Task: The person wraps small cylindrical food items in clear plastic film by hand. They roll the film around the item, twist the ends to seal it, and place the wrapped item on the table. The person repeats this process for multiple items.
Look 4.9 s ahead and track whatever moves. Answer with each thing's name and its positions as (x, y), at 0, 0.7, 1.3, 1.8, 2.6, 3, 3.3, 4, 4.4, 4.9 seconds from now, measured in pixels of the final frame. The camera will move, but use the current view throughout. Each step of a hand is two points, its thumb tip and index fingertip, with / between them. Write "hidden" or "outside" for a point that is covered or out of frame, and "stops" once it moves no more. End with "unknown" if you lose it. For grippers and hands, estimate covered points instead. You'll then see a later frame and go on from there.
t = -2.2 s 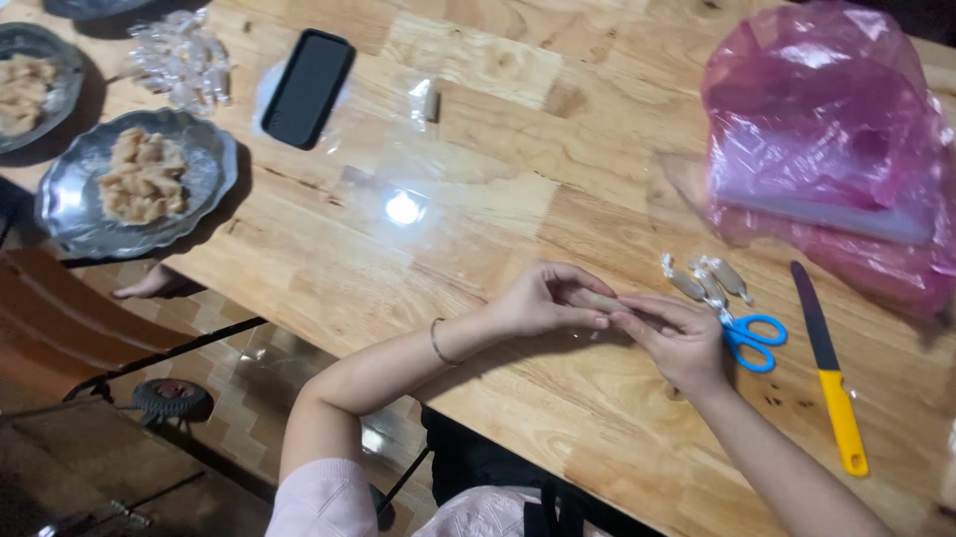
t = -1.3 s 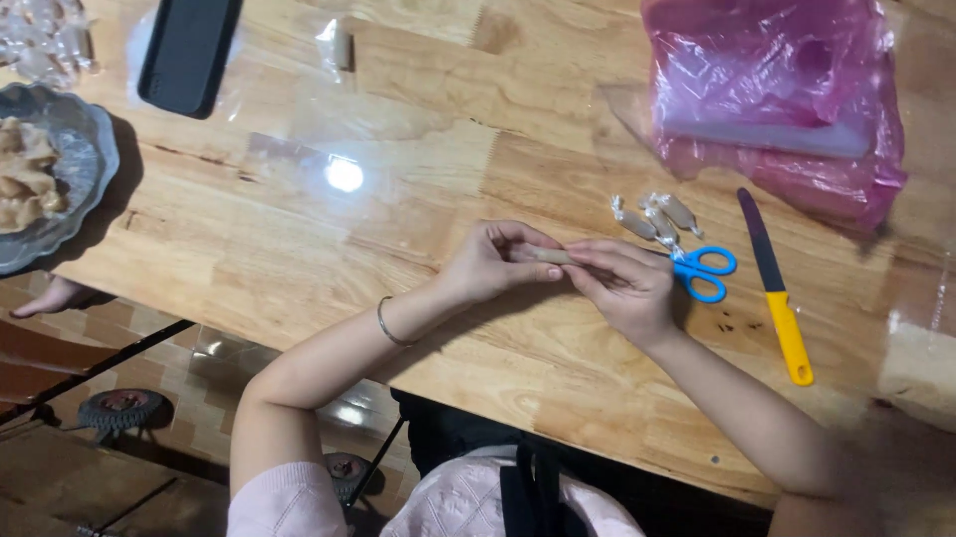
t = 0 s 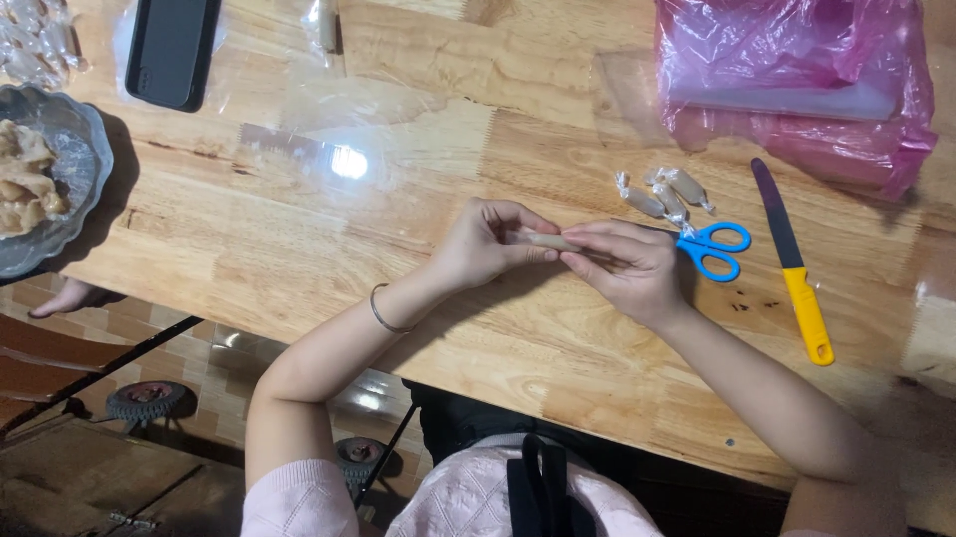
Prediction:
beige candy roll in clear film: (554, 242) (552, 244) (556, 246) (564, 235) (565, 237) (576, 230) stops
left hand: (562, 261)/(559, 229) (562, 265)/(558, 231) (558, 263)/(555, 227) (555, 250)/(554, 218) (548, 228)/(547, 219) (554, 246)/(558, 214) (549, 237)/(557, 234) (554, 256)/(556, 215) (556, 235)/(553, 228) (556, 251)/(557, 190)
right hand: (562, 255)/(565, 237) (570, 251)/(568, 244) (570, 262)/(571, 236) (575, 250)/(581, 228) (576, 253)/(583, 235) (585, 243)/(594, 223) stops

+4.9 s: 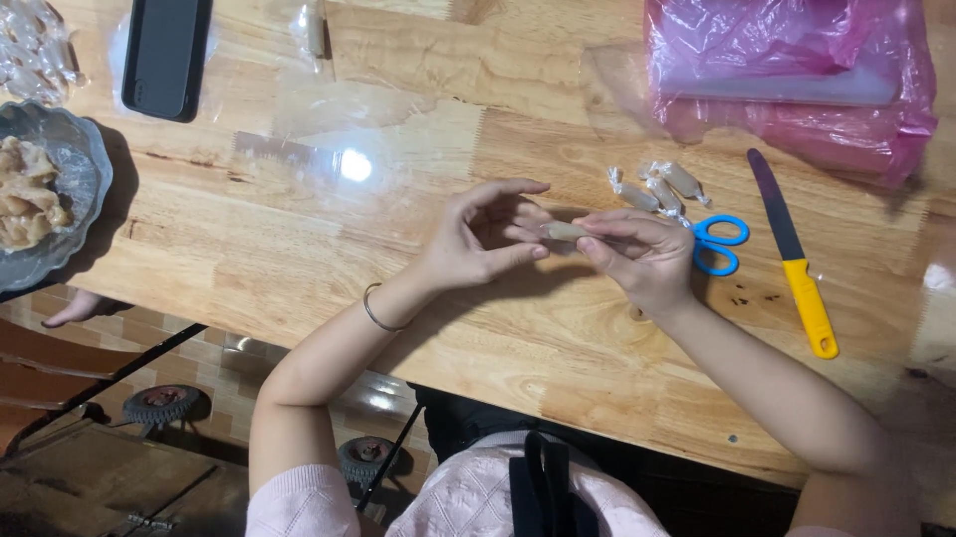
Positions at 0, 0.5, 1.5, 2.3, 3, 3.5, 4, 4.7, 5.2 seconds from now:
beige candy roll in clear film: (566, 231) (558, 238) (554, 243) (551, 246) (553, 248) (544, 251) (549, 250) (564, 246) (567, 240)
left hand: (547, 250)/(546, 189) (552, 249)/(552, 224) (556, 255)/(552, 233) (557, 268)/(555, 235) (557, 261)/(555, 232) (554, 277)/(551, 232) (553, 268)/(548, 234) (553, 266)/(545, 232) (546, 248)/(539, 228)
right hand: (580, 244)/(585, 227) (569, 251)/(575, 230) (558, 254)/(562, 236) (561, 255)/(559, 247) (561, 261)/(565, 239) (559, 259)/(558, 248) (555, 266)/(556, 247) (568, 260)/(572, 241) (576, 256)/(581, 237)

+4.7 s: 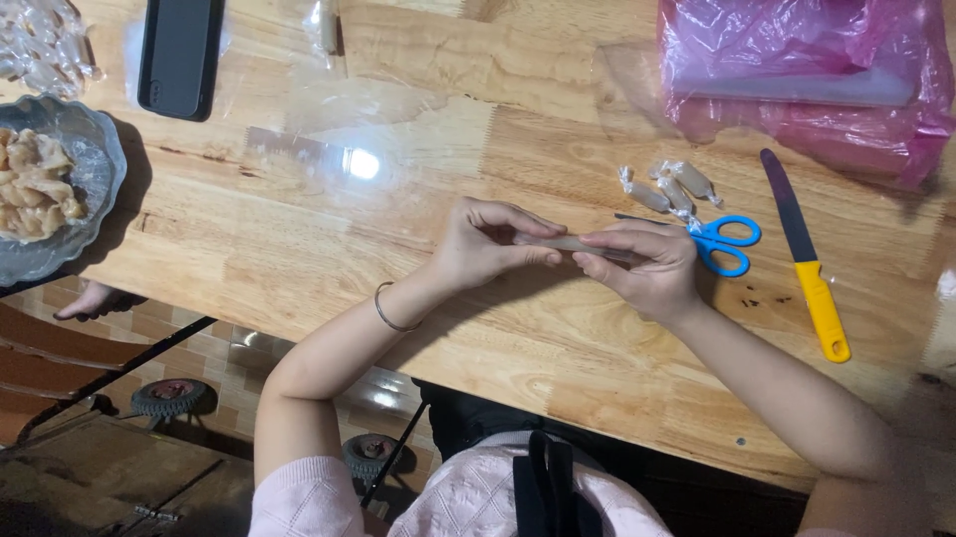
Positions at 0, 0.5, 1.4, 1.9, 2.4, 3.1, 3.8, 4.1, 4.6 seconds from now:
beige candy roll in clear film: (574, 243) (577, 238) (576, 218) (577, 219) (574, 223) (574, 215) (563, 220) (571, 230) (569, 224)
left hand: (561, 263)/(555, 229) (555, 245)/(548, 224) (542, 219)/(547, 206) (551, 221)/(548, 209) (529, 222)/(550, 226) (543, 211)/(543, 197) (560, 234)/(554, 204) (555, 229)/(551, 212) (562, 232)/(557, 213)
right hand: (577, 257)/(581, 238) (585, 254)/(591, 234) (606, 230)/(607, 213) (611, 217)/(610, 215) (600, 231)/(603, 223) (607, 225)/(612, 206) (600, 224)/(593, 215) (577, 240)/(587, 204) (577, 235)/(581, 214)

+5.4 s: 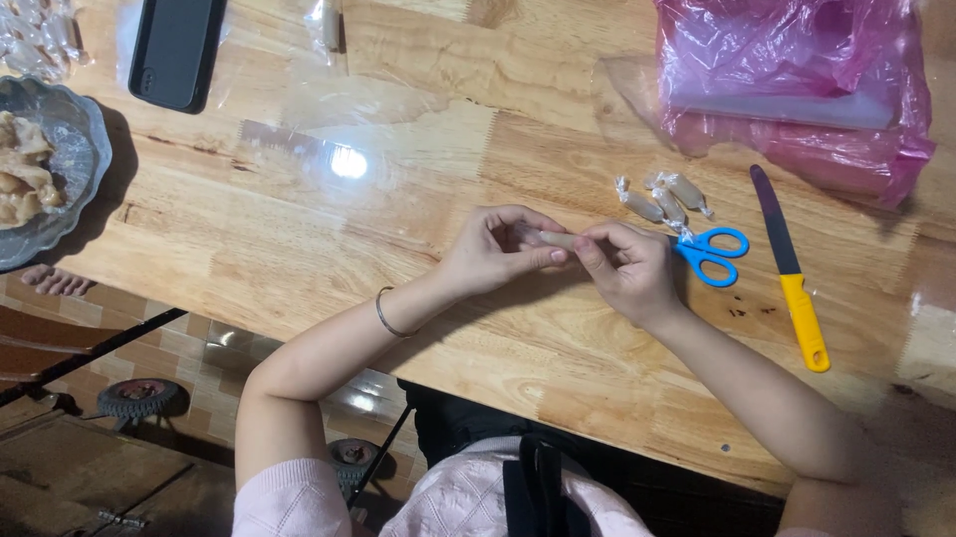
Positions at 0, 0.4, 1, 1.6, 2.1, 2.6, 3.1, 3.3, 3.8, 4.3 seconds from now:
beige candy roll in clear film: (559, 239) (561, 236) (562, 236) (572, 234) (573, 223) (574, 231) (568, 231) (573, 232) (573, 238) (572, 241)
left hand: (566, 258)/(562, 225) (565, 250)/(560, 220) (565, 249)/(560, 223) (551, 227)/(553, 204) (545, 222)/(546, 205) (548, 228)/(547, 225) (544, 229)/(547, 205) (550, 237)/(552, 213) (557, 250)/(559, 228) (552, 245)/(553, 242)
right hand: (576, 240)/(576, 246) (562, 245)/(569, 229) (569, 243)/(574, 233) (575, 245)/(578, 226) (592, 231)/(598, 212) (601, 228)/(604, 229) (596, 234)/(598, 224) (597, 234)/(594, 227) (592, 241)/(595, 229) (594, 242)/(593, 244)

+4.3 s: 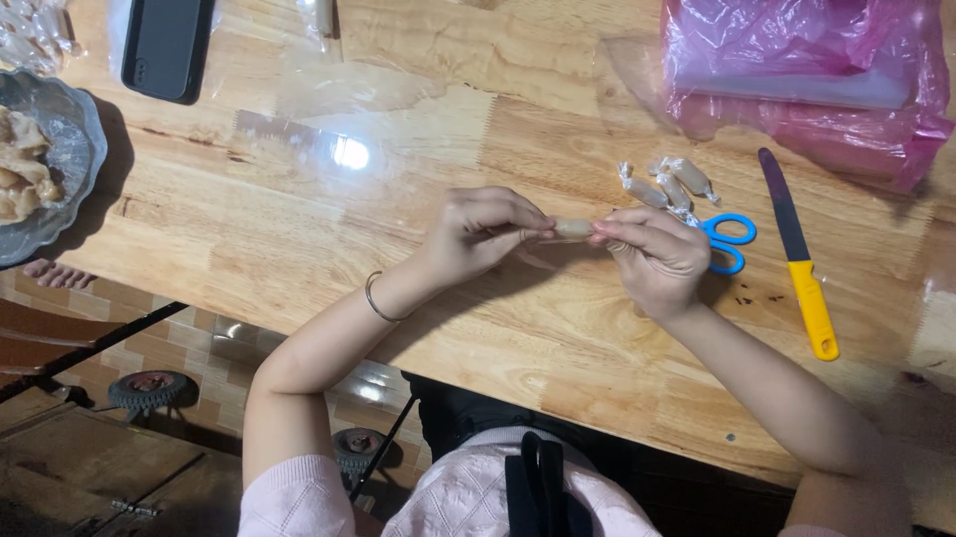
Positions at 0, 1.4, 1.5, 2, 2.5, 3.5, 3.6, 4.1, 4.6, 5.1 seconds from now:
beige candy roll in clear film: (572, 228) (549, 231) (550, 232) (553, 231) (557, 228) (554, 228) (552, 228) (550, 232) (559, 237) (553, 231)
left hand: (551, 233)/(552, 229) (561, 248)/(559, 220) (562, 248)/(558, 220) (564, 248)/(559, 217) (565, 247)/(562, 212) (557, 243)/(556, 209) (559, 245)/(558, 210) (562, 256)/(557, 219) stops
right hand: (594, 229)/(593, 231) (568, 238)/(563, 234) (568, 241)/(563, 233) (573, 247)/(564, 237) (566, 246)/(571, 224) (569, 238)/(572, 225) (568, 239)/(570, 229) (571, 244)/(565, 240) (564, 254)/(567, 229) (570, 239)/(571, 231)

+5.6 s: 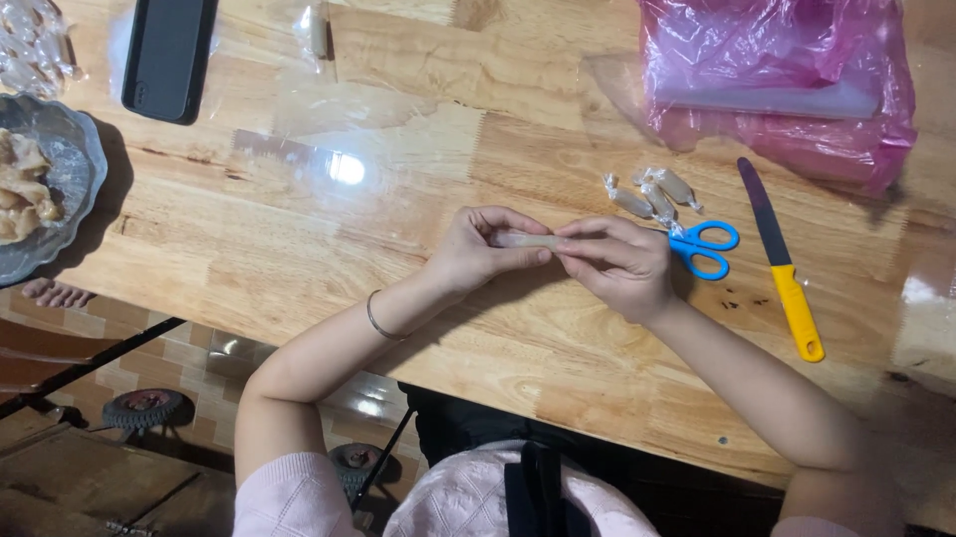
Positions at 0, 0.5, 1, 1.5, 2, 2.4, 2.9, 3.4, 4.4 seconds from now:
beige candy roll in clear film: (544, 240) (541, 238) (544, 239) (536, 248) (534, 245) (554, 248) (557, 251) (554, 251) (553, 221)
left hand: (553, 260)/(545, 228) (556, 257)/(548, 223) (554, 254)/(547, 228) (550, 259)/(552, 237) (555, 265)/(549, 234) (545, 252)/(541, 231) (553, 255)/(548, 234) (559, 261)/(552, 240) (525, 219)/(528, 214)
right hand: (558, 251)/(556, 244) (561, 250)/(563, 238) (562, 253)/(559, 249) (560, 257)/(558, 251) (561, 262)/(556, 249) (570, 267)/(576, 235) (566, 264)/(572, 236) (580, 242)/(576, 237) (588, 226)/(584, 227)

